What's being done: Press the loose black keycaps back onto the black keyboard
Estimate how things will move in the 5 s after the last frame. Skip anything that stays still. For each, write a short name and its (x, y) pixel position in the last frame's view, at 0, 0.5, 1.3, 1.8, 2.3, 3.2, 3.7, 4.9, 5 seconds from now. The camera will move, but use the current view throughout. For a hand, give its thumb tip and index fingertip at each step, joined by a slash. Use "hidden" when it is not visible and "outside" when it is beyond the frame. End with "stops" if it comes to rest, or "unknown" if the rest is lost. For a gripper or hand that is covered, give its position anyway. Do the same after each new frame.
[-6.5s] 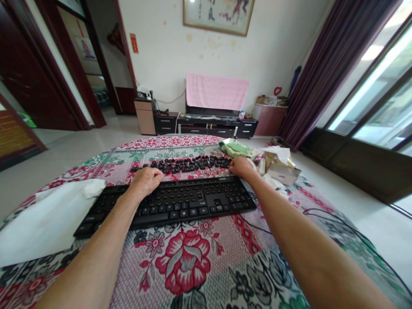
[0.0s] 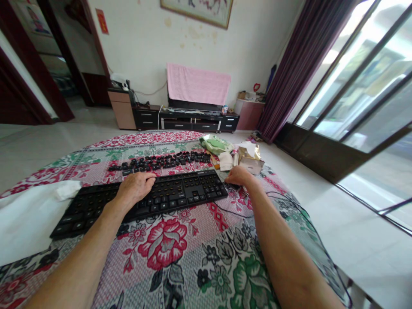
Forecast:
black-handled wire keycap puller: (233, 185) (226, 176) (193, 171) (192, 162) (193, 173) (205, 174) (210, 177) stops
left hand: (154, 178)/(155, 177) (154, 178)/(155, 174) (180, 175)/(185, 176) (170, 172)/(176, 170) (169, 173)/(176, 172) (177, 175)/(182, 171) (175, 178)/(181, 175) (196, 206)/(191, 186) (196, 207)/(191, 187)
right hand: (228, 180)/(230, 180) (221, 170)/(222, 176) (196, 174)/(185, 172) (203, 164)/(202, 143) (198, 180)/(200, 179) (205, 181)/(203, 181) (208, 184)/(206, 188) stops

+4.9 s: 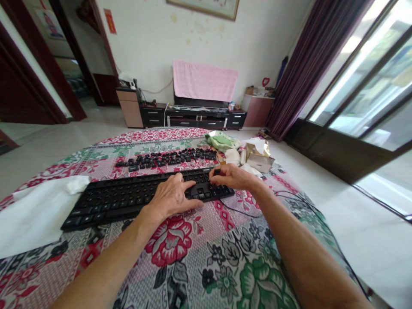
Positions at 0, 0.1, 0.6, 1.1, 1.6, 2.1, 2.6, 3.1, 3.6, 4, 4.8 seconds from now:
black-handled wire keycap puller: (216, 173) (217, 172) (216, 168) (210, 176) (214, 163) (209, 173) (205, 178) (203, 180) (204, 181) (204, 181) (228, 166)
left hand: (201, 204)/(196, 183) (201, 205)/(196, 184) (204, 191)/(203, 181) (201, 188)/(199, 189) (196, 185)/(200, 180) (196, 186)/(201, 178) (188, 182)/(194, 182) (189, 187)/(196, 187) (192, 193)/(201, 192) stops
right hand: (213, 181)/(212, 184) (214, 180)/(212, 183) (210, 175)/(209, 178) (203, 184)/(199, 185) (210, 170)/(205, 177) (202, 184)/(200, 183) (205, 188)/(203, 187) (205, 192)/(203, 190) (203, 191)/(202, 190) (204, 190)/(203, 189) (220, 172)/(219, 175)

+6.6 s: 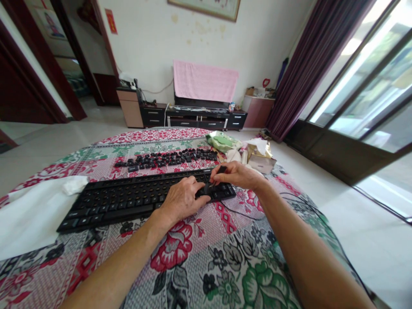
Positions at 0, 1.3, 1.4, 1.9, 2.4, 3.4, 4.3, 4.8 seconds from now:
black-handled wire keycap puller: (221, 170) (210, 170) (210, 172) (214, 176) (215, 177) (216, 176) (226, 160) (225, 167)
black keycap: (209, 186) (200, 184) (201, 185) (210, 188) (212, 188) (212, 186) hidden hidden
left hand: (208, 198)/(205, 188) (202, 187)/(200, 187) (204, 189)/(201, 188) (199, 187)/(200, 186) stops
right hand: (216, 178)/(212, 180) (202, 183)/(206, 184) (203, 184)/(205, 185) (213, 186)/(212, 188) (213, 186)/(216, 188) (214, 185)/(214, 185) (218, 162)/(217, 171) (217, 172)/(221, 181)

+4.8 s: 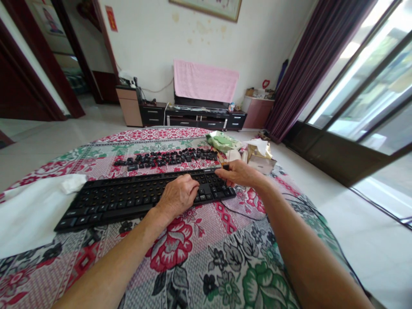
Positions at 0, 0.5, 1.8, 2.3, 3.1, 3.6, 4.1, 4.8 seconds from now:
black-handled wire keycap puller: (225, 167) (226, 171) (217, 165) (207, 178) (213, 171) (219, 177) stops
black keycap: hidden hidden (203, 187) (193, 185) (203, 183) (217, 189) stops
left hand: (197, 188)/(199, 188) (197, 188)/(198, 189) (206, 192)/(204, 184) (197, 187)/(197, 186) (203, 187)/(203, 184) (198, 185)/(200, 185) stops
right hand: (218, 171)/(222, 181) (223, 180)/(224, 186) (209, 171)/(208, 178) (206, 170)/(203, 179) (210, 182)/(207, 180) (220, 188)/(219, 188) (220, 189)/(220, 188) (221, 186)/(219, 187)

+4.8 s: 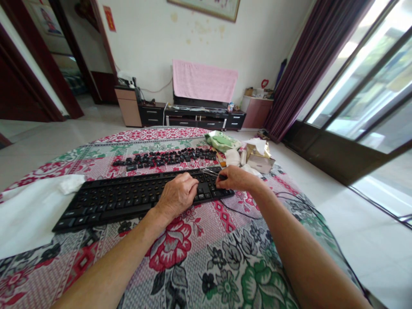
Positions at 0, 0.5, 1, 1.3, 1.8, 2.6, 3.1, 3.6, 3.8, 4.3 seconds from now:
black-handled wire keycap puller: (220, 176) (222, 174) (224, 173) (221, 177) (221, 176) (238, 180) hidden hidden hidden (242, 183)
right hand: (220, 186)/(218, 186) (221, 181)/(219, 185) (221, 180)/(219, 183) (218, 184)/(219, 188) (220, 185)/(218, 187) (233, 172)/(232, 176) (230, 176)/(228, 175) (228, 180)/(223, 178) (228, 181)/(224, 180) (241, 170)/(241, 173)

